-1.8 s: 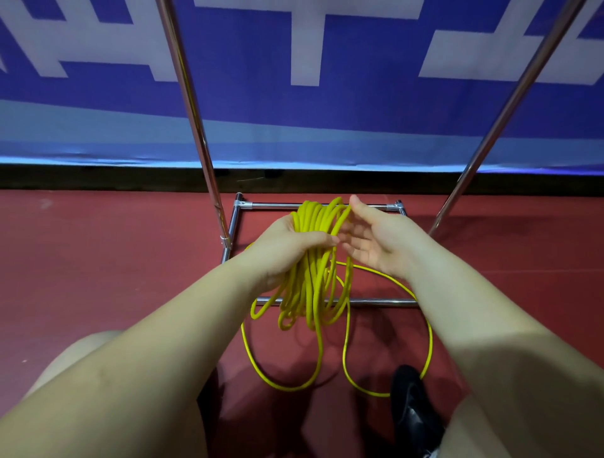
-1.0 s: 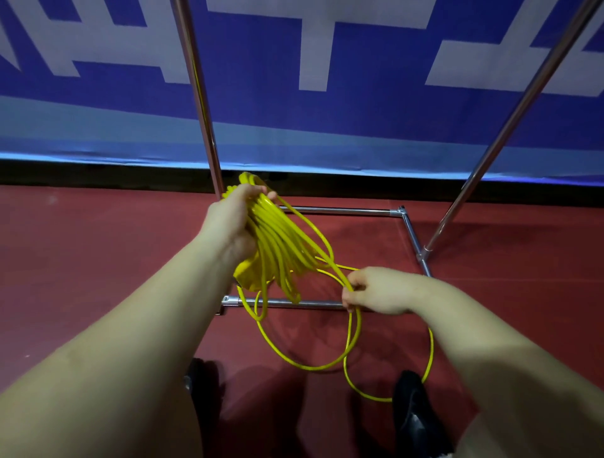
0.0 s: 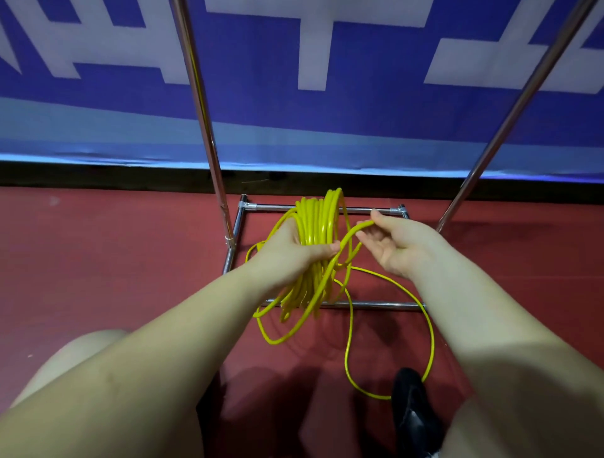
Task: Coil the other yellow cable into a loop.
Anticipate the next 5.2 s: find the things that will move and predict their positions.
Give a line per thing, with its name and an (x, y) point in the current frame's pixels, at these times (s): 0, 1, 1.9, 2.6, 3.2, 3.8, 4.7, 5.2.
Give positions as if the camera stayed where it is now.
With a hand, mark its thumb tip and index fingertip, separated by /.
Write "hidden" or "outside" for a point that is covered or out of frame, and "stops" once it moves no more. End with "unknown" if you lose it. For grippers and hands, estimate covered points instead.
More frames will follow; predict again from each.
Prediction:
yellow extension cable: (313, 257) (291, 254) (278, 256) (319, 280) (311, 275) (294, 256) (265, 237) (292, 225)
left hand: (343, 245)/(332, 238) (301, 213)/(301, 216) (293, 219)/(293, 224) (352, 251)/(344, 249) (341, 249)/(338, 245) (305, 209)/(303, 216) (269, 195)/(262, 196) (328, 227)/(298, 216)
right hand: (365, 213)/(366, 218) (311, 244)/(317, 247) (368, 221)/(357, 213) (343, 209)/(346, 216) (329, 212)/(334, 225) (303, 258)/(320, 258) (377, 249)/(376, 254) (395, 211)/(396, 216)

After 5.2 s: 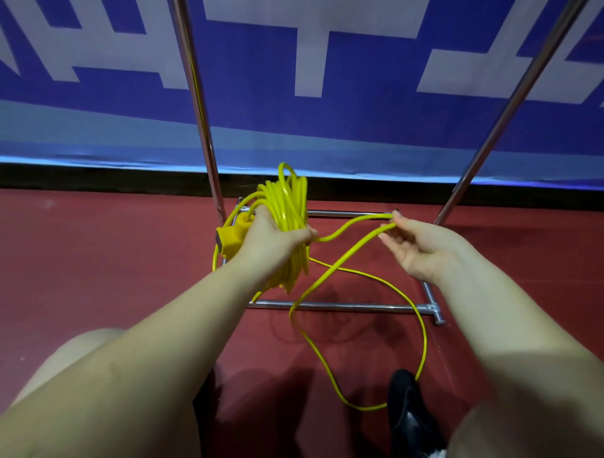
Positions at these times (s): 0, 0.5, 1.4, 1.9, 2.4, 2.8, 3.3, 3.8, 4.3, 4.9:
yellow extension cable: (288, 227) (324, 255) (307, 267) (281, 246) (272, 253) (303, 276) (313, 278) (299, 256) (264, 227) (272, 242)
left hand: (323, 229)/(294, 218) (359, 259)/(338, 234) (324, 237)/(317, 234) (283, 201)/(278, 204) (288, 204)/(281, 213) (334, 242)/(325, 241) (342, 260)/(335, 249) (311, 205)/(305, 218) (277, 180)/(267, 185) (309, 240)/(285, 229)
right hand: (387, 214)/(388, 218) (375, 209)/(376, 215) (308, 261)/(334, 264) (322, 287)/(330, 283) (348, 243)/(340, 228) (342, 229)/(341, 232) (345, 218)/(342, 224) (318, 247)/(325, 250) (366, 293)/(372, 286) (365, 224)/(364, 224)

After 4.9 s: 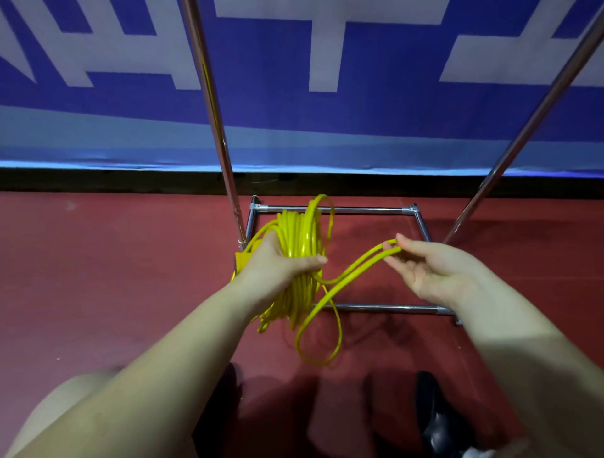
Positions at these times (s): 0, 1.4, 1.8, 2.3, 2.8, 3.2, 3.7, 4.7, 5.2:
yellow extension cable: (294, 260) (293, 257) (310, 267) (327, 289) (316, 281) (301, 275) (272, 259) (304, 240) (328, 266)
left hand: (333, 261)/(306, 243) (304, 214)/(300, 219) (332, 242)/(326, 236) (351, 271)/(347, 261) (338, 257)/(334, 252) (312, 235)/(309, 240) (270, 226)/(271, 225) (337, 250)/(306, 233) (369, 275)/(340, 248)
right hand: (390, 240)/(390, 241) (354, 265)/(352, 245) (363, 239)/(357, 232) (359, 230)/(360, 234) (331, 231)/(337, 246) (316, 270)/(323, 271) (359, 275)/(354, 275) (382, 220)/(382, 226) (368, 227)/(369, 233)

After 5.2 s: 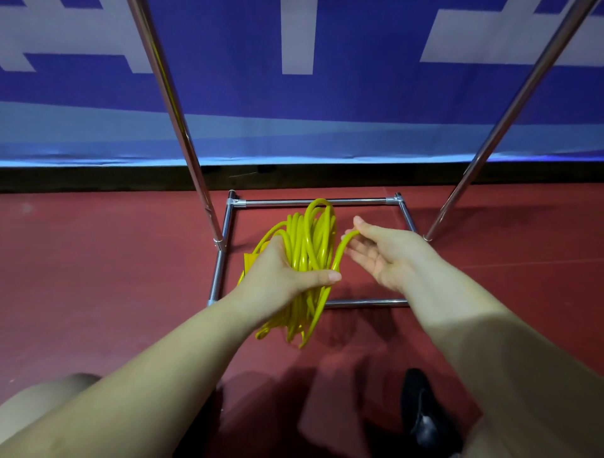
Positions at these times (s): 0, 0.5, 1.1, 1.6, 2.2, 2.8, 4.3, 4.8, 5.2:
yellow extension cable: (304, 266) (292, 274) (249, 262) (266, 259) (312, 294) (275, 280) (331, 352) (331, 361) (334, 326)
left hand: (349, 276)/(318, 245) (307, 246)/(306, 245) (244, 207)/(240, 214) (282, 235)/(278, 229) (344, 274)/(343, 258) (280, 229)/(276, 233) (292, 325)/(319, 298) (286, 325)/(313, 294) (286, 280)/(291, 241)
right hand: (347, 220)/(349, 227) (305, 237)/(317, 243) (342, 284)/(333, 283) (354, 245)/(348, 238) (346, 223)/(345, 228) (311, 299)/(321, 301) (324, 325)/(315, 279) (332, 318)/(314, 288) (375, 284)/(322, 230)

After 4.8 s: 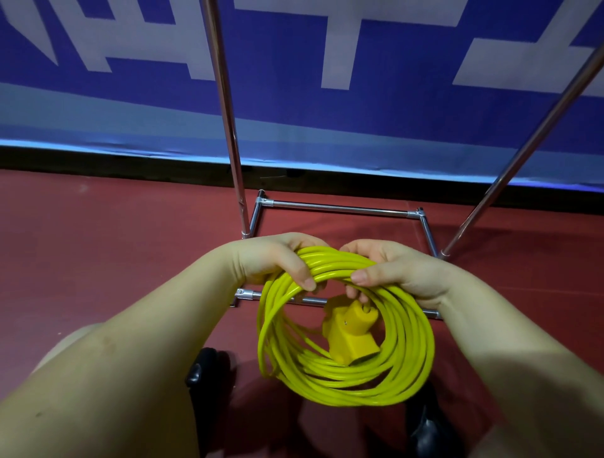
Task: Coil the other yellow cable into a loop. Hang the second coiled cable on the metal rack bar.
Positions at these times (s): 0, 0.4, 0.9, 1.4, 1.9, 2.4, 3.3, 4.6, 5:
yellow extension cable: (345, 328) (351, 295) (374, 284) (560, 214) hidden hidden outside outside outside
left hand: (311, 292)/(335, 274) (316, 254)/(321, 228) (329, 263)/(324, 231) (422, 189)/(426, 109) unknown
right hand: (350, 290)/(336, 269) (388, 256)/(348, 220) (459, 229)/(393, 190) unknown

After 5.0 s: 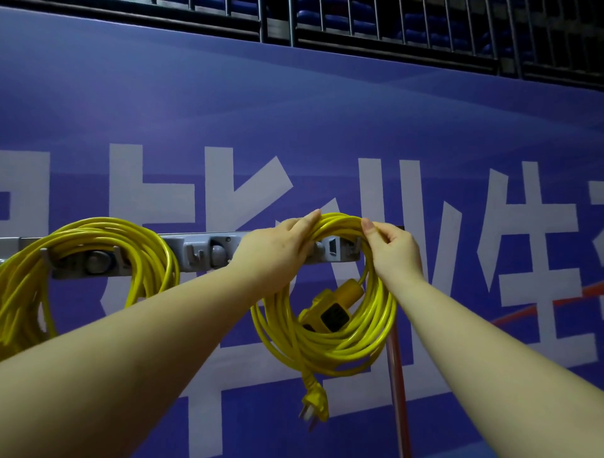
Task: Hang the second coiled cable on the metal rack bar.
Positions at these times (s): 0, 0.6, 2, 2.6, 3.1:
left hand: (316, 232)/(319, 195) (318, 228)/(326, 199) (305, 213)/(317, 194) (322, 231)/(303, 238) (307, 228)/(307, 192)
right hand: (368, 216)/(363, 221) (343, 191)/(351, 207) (358, 209)/(351, 220) (355, 216)/(350, 248) (363, 223)/(370, 234)

